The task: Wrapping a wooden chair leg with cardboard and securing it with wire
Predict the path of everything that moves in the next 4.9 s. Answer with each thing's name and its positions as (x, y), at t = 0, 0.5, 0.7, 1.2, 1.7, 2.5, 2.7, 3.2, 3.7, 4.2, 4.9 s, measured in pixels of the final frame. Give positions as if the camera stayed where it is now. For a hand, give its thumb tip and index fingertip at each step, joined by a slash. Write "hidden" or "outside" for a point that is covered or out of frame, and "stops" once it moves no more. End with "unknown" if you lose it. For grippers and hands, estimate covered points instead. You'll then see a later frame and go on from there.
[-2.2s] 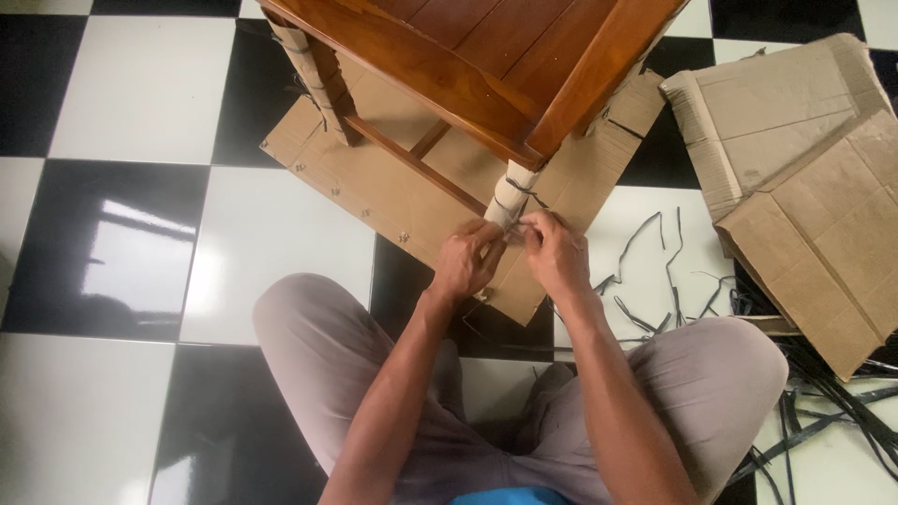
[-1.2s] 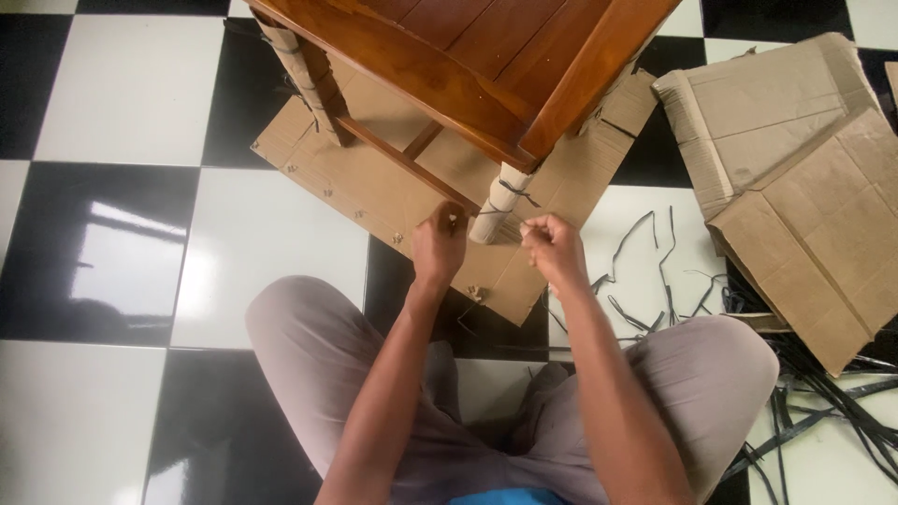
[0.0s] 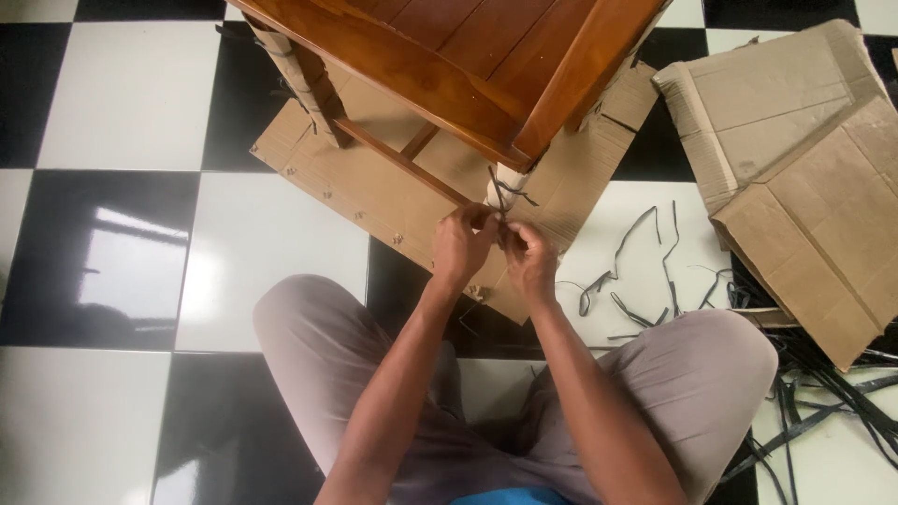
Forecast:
black plastic tie strip: (596, 285) (596, 285) (596, 285) (596, 285) (596, 285) (596, 285) (596, 285) (596, 285) (596, 285) (597, 283) (545, 269)
left hand: (498, 217)/(491, 218) (495, 221)/(493, 225) (498, 224)/(498, 224) (496, 228)/(496, 221) (494, 228)/(488, 228) (475, 214)/(479, 212) (474, 210)/(477, 207) (481, 209)/(484, 205) (494, 214)/(494, 208) (493, 247)/(485, 239) (521, 306)/(515, 289)
right hand: (501, 230)/(497, 231) (504, 226)/(504, 225) (508, 225)/(502, 220) (504, 231)/(496, 225) (503, 233)/(496, 227) (510, 239)/(511, 228) (521, 234)/(522, 228) (518, 245)/(522, 242) (521, 267)/(524, 268) (568, 309)/(563, 291) (540, 253)/(539, 252)

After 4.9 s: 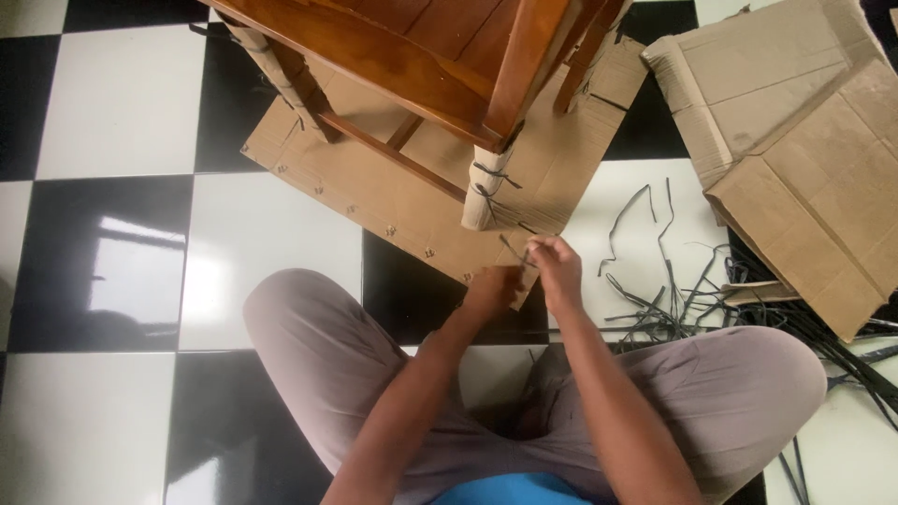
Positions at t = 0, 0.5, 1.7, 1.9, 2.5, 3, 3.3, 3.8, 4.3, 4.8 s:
black plastic tie strip: (523, 258) (527, 243) hidden hidden (473, 216) (468, 241) (471, 251) (469, 245) (469, 243) (460, 225)
left hand: (516, 297)/(509, 280) (516, 262)/(516, 244) (463, 175)/(461, 155) (472, 164)/(478, 163) (457, 213)/(459, 214) (466, 250)/(467, 253) (478, 256)/(475, 262) (488, 274)/(486, 269) (480, 261)/(480, 255) (471, 239)/(470, 246)
right hand: (530, 242)/(530, 241) (523, 246)/(523, 240) (525, 175)/(520, 180) (500, 165)/(497, 168) (510, 216)/(517, 230) (485, 264)/(483, 270) (478, 276)/(477, 281) (478, 252)/(482, 240) (489, 241)/(484, 233) (494, 241)/(478, 234)

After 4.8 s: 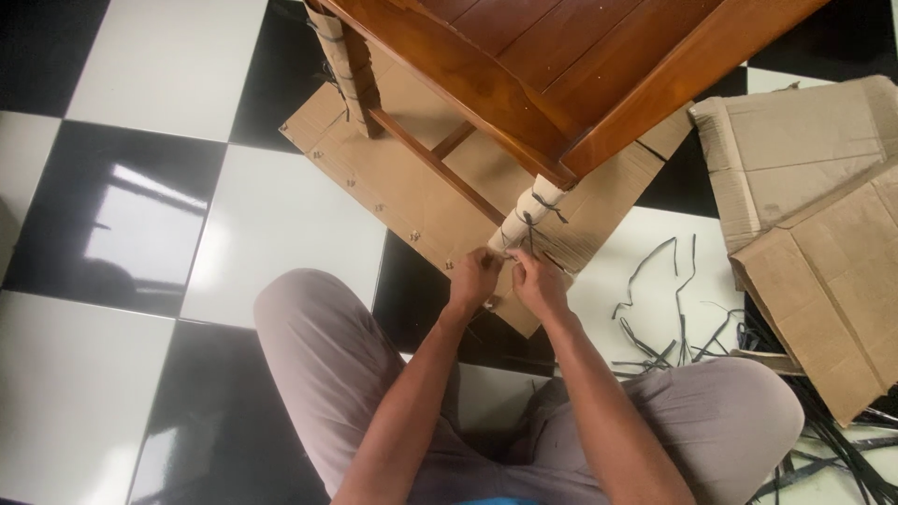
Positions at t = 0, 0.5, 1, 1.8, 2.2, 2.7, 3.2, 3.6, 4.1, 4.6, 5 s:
left hand: (500, 260)/(497, 266) (508, 249)/(508, 246) (504, 263)/(511, 255) (496, 253)/(488, 259) (489, 241)/(480, 248) (509, 269)/(509, 269) (508, 271)/(509, 269) (511, 274)/(506, 266) (501, 256)/(499, 262) (503, 251)/(502, 256) (505, 253)/(505, 253)
right hand: (524, 267)/(509, 257) (522, 258)/(519, 258) (518, 260)/(517, 265) (532, 250)/(533, 255) (531, 256)/(527, 256) (514, 270)/(504, 277) (509, 261)/(514, 263) (511, 258)/(511, 257) (512, 260)/(510, 257) (513, 262)/(513, 259) (516, 259)/(510, 252)

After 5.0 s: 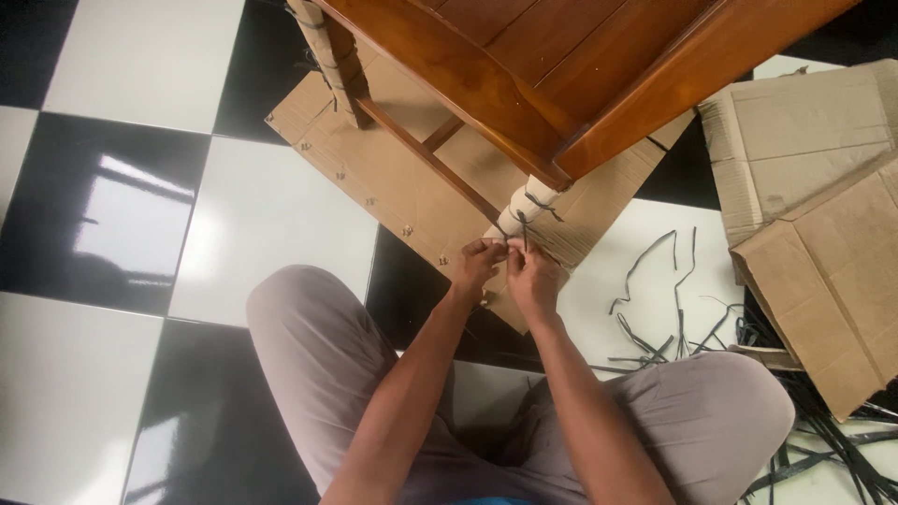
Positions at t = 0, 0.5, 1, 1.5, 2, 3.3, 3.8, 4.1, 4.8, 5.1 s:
black plastic tie strip: (637, 260) (637, 260) (637, 260) (637, 260) (637, 260) (637, 260) (632, 273) (585, 284) (537, 296) (515, 301)
left hand: (502, 244)/(502, 245) (502, 254)/(500, 247) (494, 247)/(492, 245) (502, 246)/(494, 245) (505, 266)/(503, 261) (504, 328)/(501, 324) (503, 330)/(499, 326) (508, 317)/(501, 317) (513, 321)/(508, 323) (506, 296)/(500, 297)
right hand: (513, 251)/(507, 244) (511, 256)/(506, 249) (517, 243)/(522, 246) (527, 238)/(529, 236) (551, 236)/(548, 230) (581, 323)/(595, 309) (587, 328)/(598, 315) (543, 318)/(542, 312) (523, 303)/(526, 292) (519, 304)/(522, 309)

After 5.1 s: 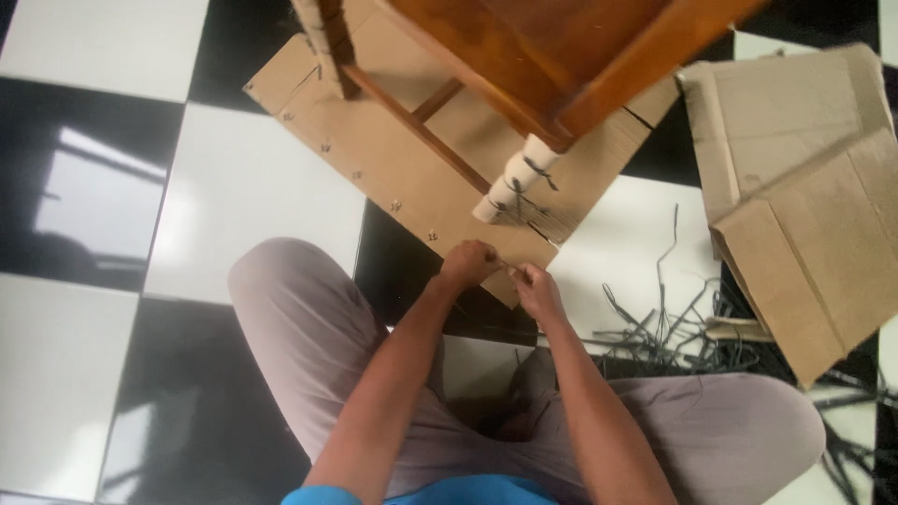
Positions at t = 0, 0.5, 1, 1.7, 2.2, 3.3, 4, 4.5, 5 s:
black plastic tie strip: (508, 265) (505, 233) hidden hidden (464, 223) (491, 247) (499, 234) (493, 234) (491, 229)
left hand: (497, 263)/(491, 266) (463, 221)/(463, 216) (468, 197)/(472, 193) (443, 207)/(447, 210) (457, 230)/(459, 230) (493, 262)/(488, 265) (490, 265)/(491, 258) (493, 240)/(491, 239) (494, 239)/(495, 240)
right hand: (510, 270)/(512, 276) (548, 247)/(552, 256) (485, 207)/(500, 196) (487, 193)/(488, 215) (521, 245)/(525, 256) (505, 277)/(501, 267) (506, 244)/(507, 242) (501, 245)/(499, 243) (499, 243)/(499, 245)

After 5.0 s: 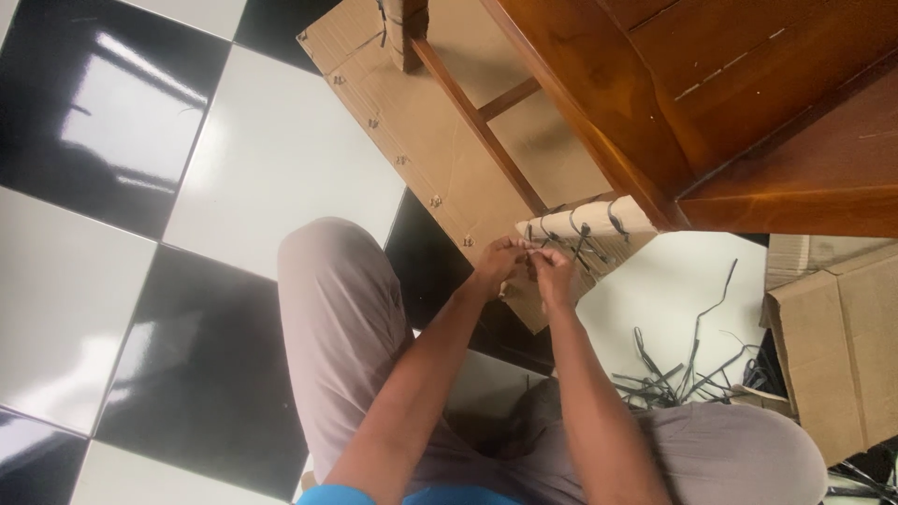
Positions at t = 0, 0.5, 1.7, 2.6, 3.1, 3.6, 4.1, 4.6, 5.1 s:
left hand: (526, 248)/(526, 249) (512, 245)/(515, 249) (501, 241)/(505, 244) (530, 262)/(527, 262) (517, 261)/(526, 258) (518, 262)/(520, 251) (515, 250)/(518, 250) (508, 227)/(521, 241) (519, 242)/(519, 250)
right hand: (530, 253)/(529, 254) (535, 254)/(533, 249) (562, 255)/(561, 260) (533, 248)/(534, 250) (538, 248)/(529, 240) (536, 253)/(534, 246) (536, 249)/(526, 239) (533, 243)/(530, 238) (529, 243)/(535, 245)

